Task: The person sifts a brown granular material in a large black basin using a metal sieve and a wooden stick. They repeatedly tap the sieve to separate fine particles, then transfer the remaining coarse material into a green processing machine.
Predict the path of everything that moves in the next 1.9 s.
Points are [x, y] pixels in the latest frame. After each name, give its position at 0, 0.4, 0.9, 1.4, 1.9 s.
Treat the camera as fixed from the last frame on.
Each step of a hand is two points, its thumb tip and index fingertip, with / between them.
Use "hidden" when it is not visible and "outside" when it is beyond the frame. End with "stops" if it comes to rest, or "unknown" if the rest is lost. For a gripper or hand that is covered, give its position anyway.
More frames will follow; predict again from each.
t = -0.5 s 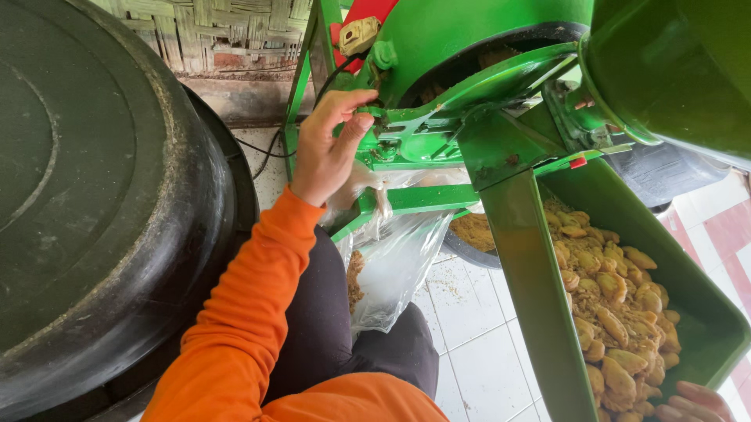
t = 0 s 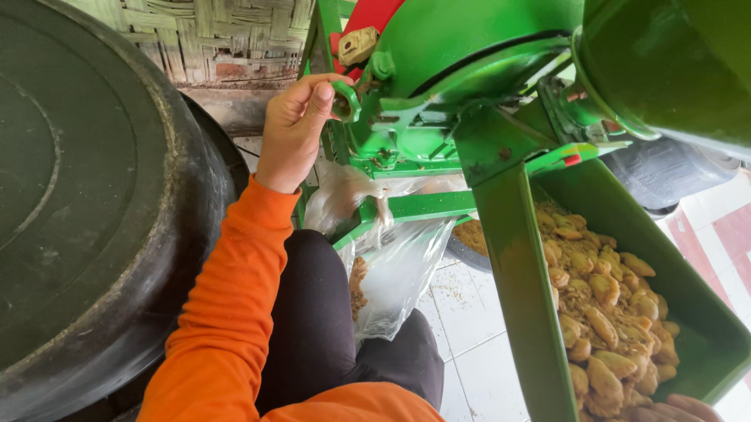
green grinder door with feed hopper tray: [569, 246] [554, 244] [546, 244] [546, 258] [531, 310]
green ring-shaped locking knob: [345, 101] [350, 112] [352, 119] [366, 123] [376, 119]
left hand: [327, 88]/[346, 85] [330, 96]/[349, 96] [332, 96]/[352, 100] [352, 102]/[369, 103] [430, 209]/[415, 160]
right hand: [638, 382]/[639, 377] [625, 386]/[630, 381] [608, 385]/[612, 382] outside/[585, 419] outside

